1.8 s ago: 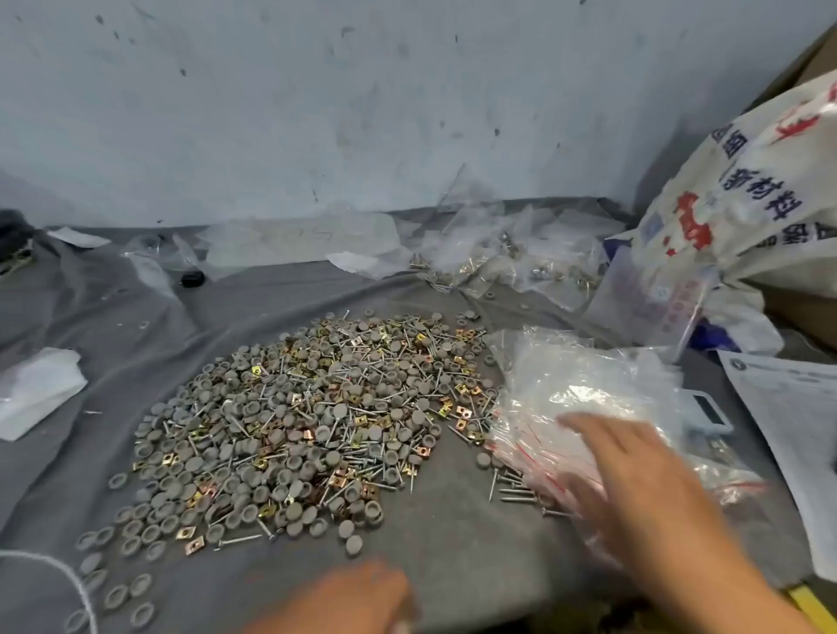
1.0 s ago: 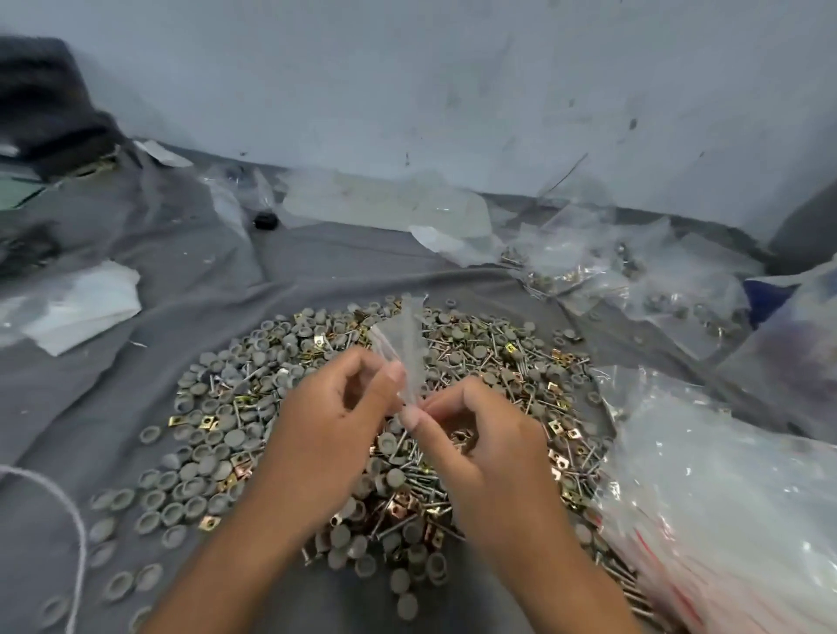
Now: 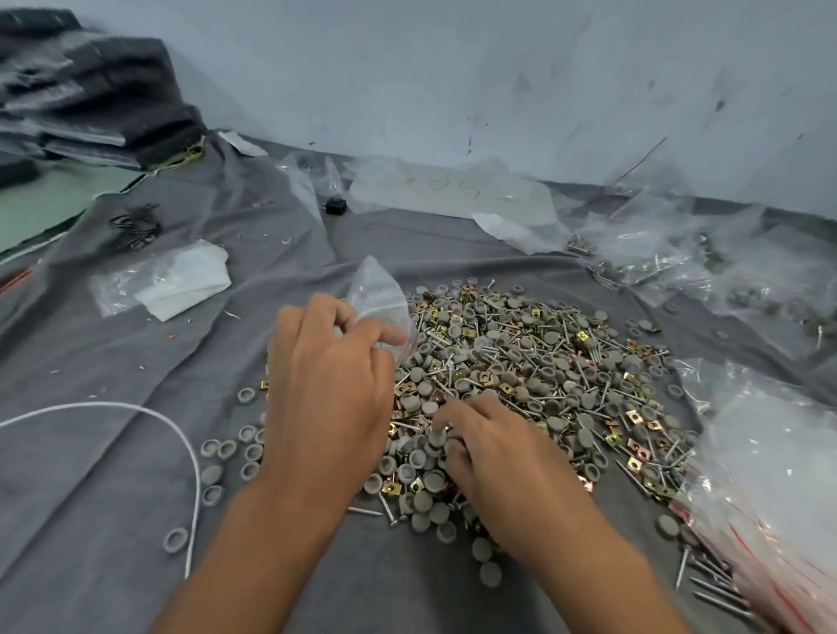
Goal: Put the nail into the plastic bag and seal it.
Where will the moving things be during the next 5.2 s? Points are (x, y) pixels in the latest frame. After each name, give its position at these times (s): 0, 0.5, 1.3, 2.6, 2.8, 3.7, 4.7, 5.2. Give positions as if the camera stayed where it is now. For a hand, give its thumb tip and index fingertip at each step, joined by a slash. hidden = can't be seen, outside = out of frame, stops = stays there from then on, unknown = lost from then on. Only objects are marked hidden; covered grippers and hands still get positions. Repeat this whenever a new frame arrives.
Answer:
small clear zip bag: (379, 301) (412, 325) (446, 366) (451, 353) (443, 331) (417, 373) (424, 366) (413, 366)
left hand: (369, 334)/(397, 330) (384, 382)/(422, 359) (469, 390)/(479, 352) (429, 344)/(458, 309) (407, 334)/(437, 295) (435, 398)/(427, 338) (453, 392)/(441, 325) (431, 392)/(423, 342)
right hand: (443, 431)/(428, 417) (456, 417)/(449, 417) (458, 382)/(459, 368) (468, 349)/(493, 337) (459, 338)/(505, 329) (445, 421)/(430, 416) (466, 382)/(464, 373) (446, 436)/(441, 428)

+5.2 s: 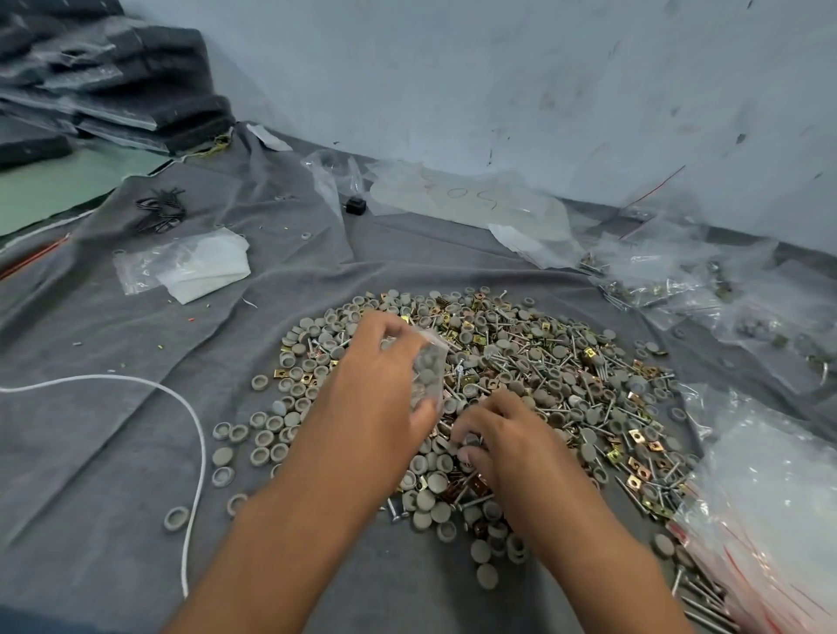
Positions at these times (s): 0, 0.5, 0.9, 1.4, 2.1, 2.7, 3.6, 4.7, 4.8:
small clear zip bag: (428, 367) (453, 393) (448, 391) (436, 378) (426, 362) (419, 358) (431, 368) (454, 380) (452, 380)
first pinch of steel nails: hidden hidden hidden hidden hidden hidden (505, 436) (472, 384) (471, 379)
left hand: (443, 394)/(439, 345) (479, 417)/(481, 372) (473, 408)/(479, 377) (458, 397)/(454, 343) (451, 386)/(443, 322) (445, 380)/(435, 311) (453, 388)/(444, 330) (478, 407)/(482, 364) (479, 406)/(482, 358)
right hand: (452, 439)/(448, 430) (467, 381)/(476, 369) (460, 387)/(462, 367) (449, 436)/(449, 435) (478, 394)/(483, 396) (529, 384)/(530, 391) (492, 435)/(497, 416) (479, 386)/(474, 371) (480, 380)/(475, 369)

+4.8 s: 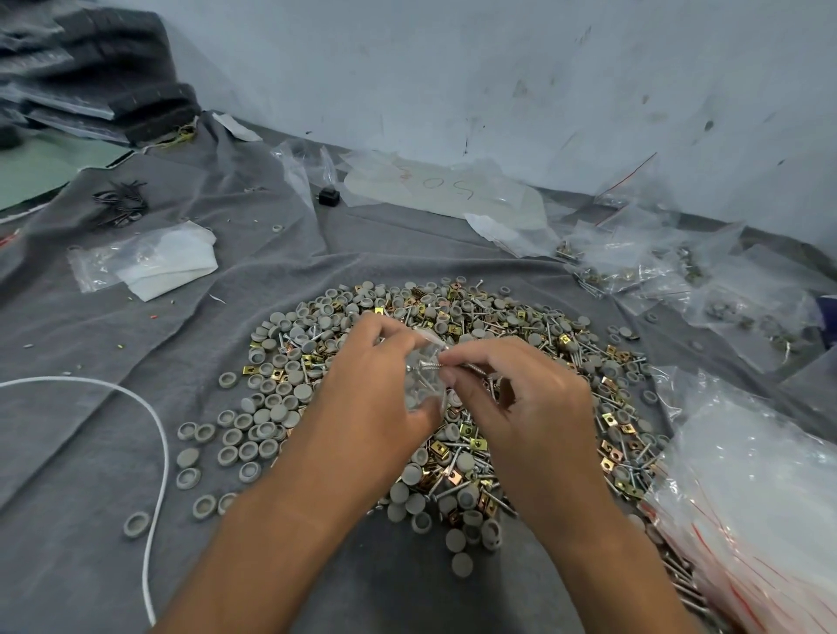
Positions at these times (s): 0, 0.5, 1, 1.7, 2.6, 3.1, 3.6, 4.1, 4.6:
small clear zip bag: (422, 370) (424, 374) (423, 373) (426, 368) (425, 370) (424, 370) (422, 371) (407, 370) (401, 370)
second pinch of steel nails: hidden hidden hidden hidden hidden (484, 448) (435, 362) (407, 370) (392, 386)
left hand: (450, 395)/(452, 347) (452, 393)/(448, 348) (455, 395)/(453, 349) (446, 388)/(443, 334) (450, 390)/(443, 333) (448, 390)/(440, 329) (452, 393)/(449, 333) (439, 401)/(436, 353) (426, 403)/(427, 340)
right hand: (449, 369)/(444, 357) (441, 368)/(441, 352) (439, 368)/(438, 356) (464, 439)/(474, 421) (472, 440)/(470, 426) (489, 443)/(481, 426) (452, 367)/(448, 349) (424, 380)/(445, 350) (482, 468)/(472, 438)

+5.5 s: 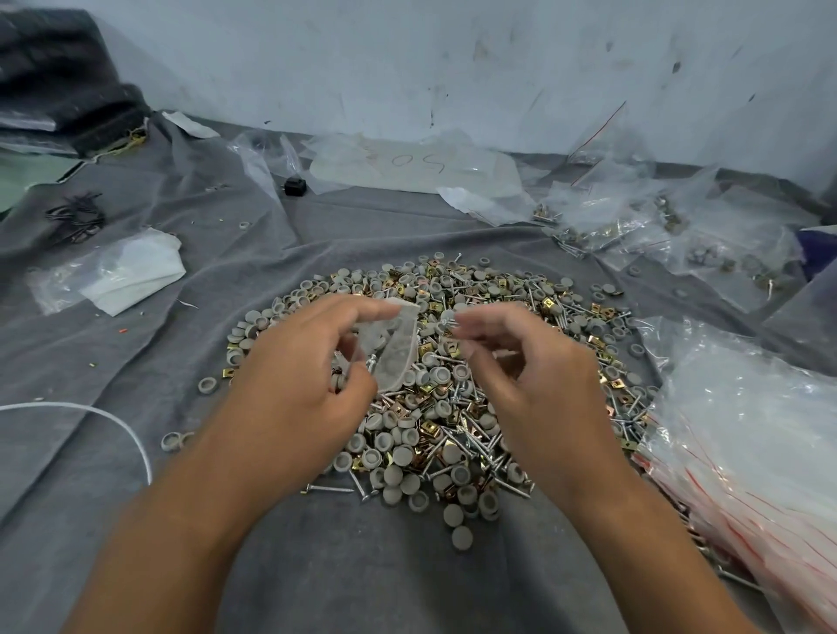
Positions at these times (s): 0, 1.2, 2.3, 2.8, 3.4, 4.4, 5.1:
small clear zip bag: (390, 345) (417, 359) (407, 347) (416, 355) (415, 361) (412, 350) (402, 323)
third pinch of steel nails: (451, 323) (458, 328) (444, 335) (419, 343) hidden hidden hidden
left hand: (371, 365)/(410, 305) (424, 382)/(437, 310) (415, 375)/(427, 299) (425, 379)/(437, 301) (438, 362)/(442, 337) (416, 360)/(427, 323) (389, 334)/(404, 292)
right hand: (464, 343)/(453, 316) (468, 331)/(472, 328) (453, 341)/(449, 336) (441, 343)/(427, 322) (434, 341)/(427, 328) (432, 339)/(428, 322) (404, 470)/(406, 451)

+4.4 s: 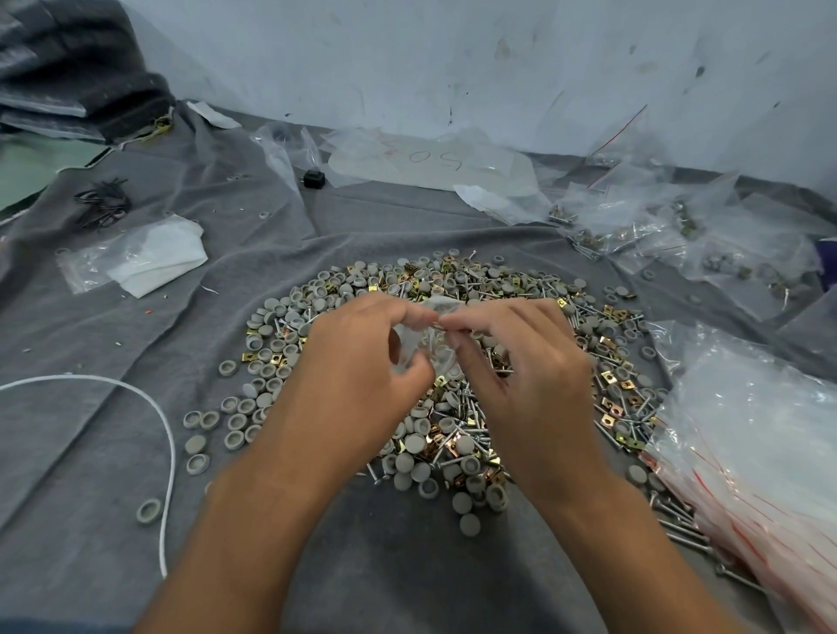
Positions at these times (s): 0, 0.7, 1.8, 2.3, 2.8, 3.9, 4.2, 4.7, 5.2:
small clear zip bag: (429, 340) (421, 314) (426, 329) (427, 332) (431, 319) (421, 316) (423, 315) (422, 317) (431, 323)
pinch of brass square nuts: hidden (440, 443) (443, 327) (442, 327) hidden hidden hidden hidden hidden
left hand: (433, 350)/(445, 314) (407, 323)/(423, 283) (440, 345)/(448, 303) (460, 351)/(456, 307) (436, 330)/(442, 296) (413, 321)/(426, 281) (414, 321)/(428, 280) (412, 323)/(426, 283) (426, 333)/(436, 290)
right hand: (450, 329)/(446, 313) (415, 457)/(417, 439) (439, 334)/(459, 327) (441, 333)/(451, 324) (443, 332)/(448, 328) (435, 441)/(434, 430) (441, 412)/(439, 413) (413, 430)/(402, 414) (495, 309)/(491, 315)

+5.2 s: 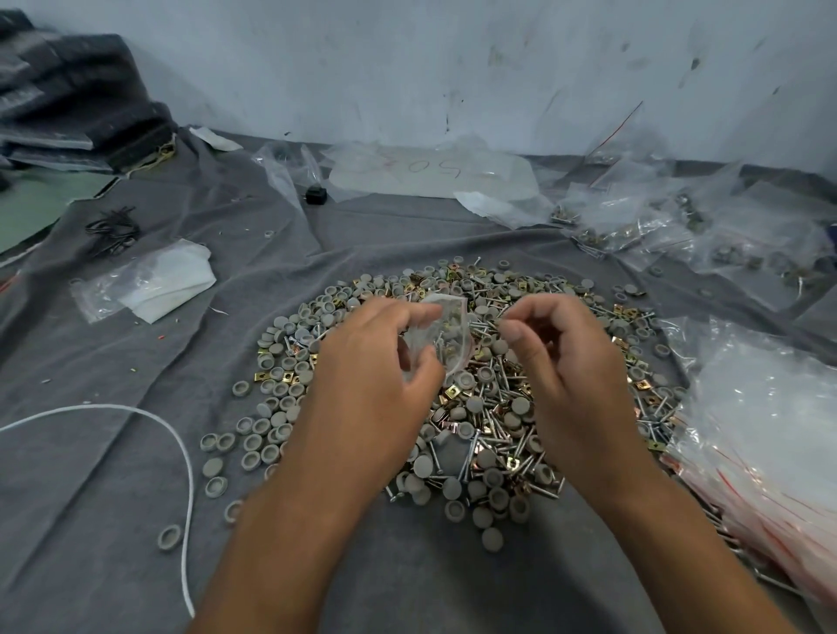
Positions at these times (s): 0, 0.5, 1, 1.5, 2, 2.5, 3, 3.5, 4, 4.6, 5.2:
small clear zip bag: (441, 336) (445, 337) (468, 335) (506, 363) (476, 355) (486, 357) (493, 360) (500, 357) (508, 377) (516, 370) (735, 223)
left hand: (436, 346)/(444, 302) (441, 350)/(453, 307) (439, 323)/(466, 309) (488, 349)/(463, 299) (468, 317)/(447, 284) (479, 320)/(445, 276) (468, 319)/(431, 295) (484, 329)/(448, 290) (494, 336)/(452, 309) (474, 332)/(452, 288) (445, 308)/(425, 275)
right hand: (504, 318)/(500, 324) (482, 328)/(488, 318) (516, 314)/(498, 302) (537, 311)/(576, 282) (530, 316)/(557, 279) (513, 321)/(549, 275) (522, 327)/(548, 279) (520, 331)/(548, 277) (504, 335)/(540, 288) (538, 327)/(561, 272) (731, 229)/(748, 220)

